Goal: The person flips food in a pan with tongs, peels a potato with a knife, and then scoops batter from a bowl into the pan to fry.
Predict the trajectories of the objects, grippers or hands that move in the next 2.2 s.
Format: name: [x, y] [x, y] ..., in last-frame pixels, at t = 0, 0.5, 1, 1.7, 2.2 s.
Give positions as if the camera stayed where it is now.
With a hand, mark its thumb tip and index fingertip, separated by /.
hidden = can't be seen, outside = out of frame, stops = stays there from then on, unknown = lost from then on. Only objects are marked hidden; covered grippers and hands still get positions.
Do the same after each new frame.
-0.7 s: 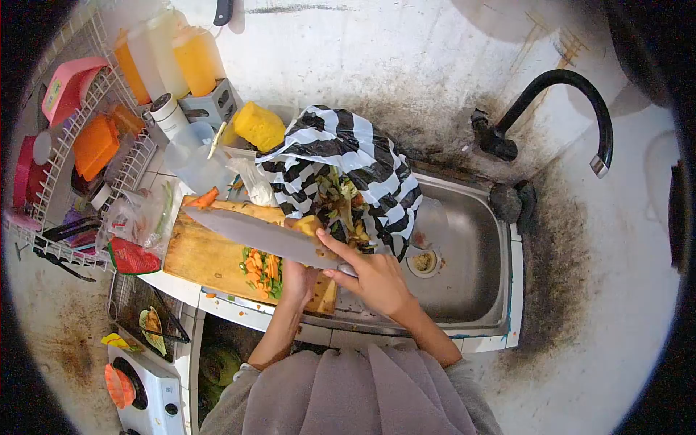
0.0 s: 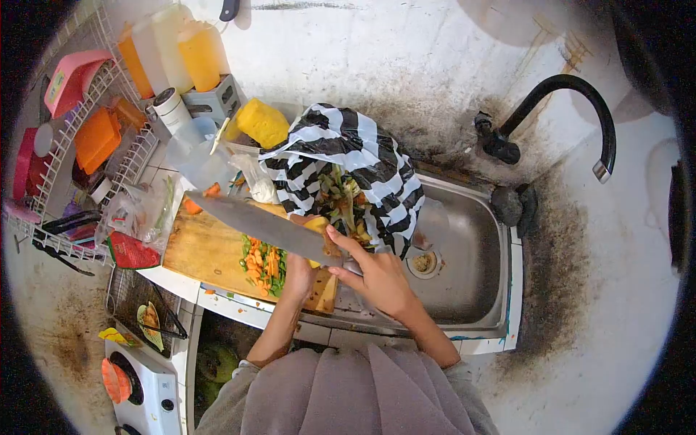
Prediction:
large kitchen knife: [280, 234] [281, 228] [280, 217] [325, 170] [325, 178]
partly peeled potato: [315, 231] [318, 230] [322, 234] [302, 241] [307, 230]
left hand: [303, 231]/[314, 218] [304, 230]/[317, 220] [313, 238]/[316, 219] [289, 234]/[300, 219] [289, 216]/[314, 215]
right hand: [337, 272]/[338, 232] [334, 271]/[337, 232] [334, 265]/[343, 230] [354, 230]/[365, 193] [355, 226]/[369, 195]

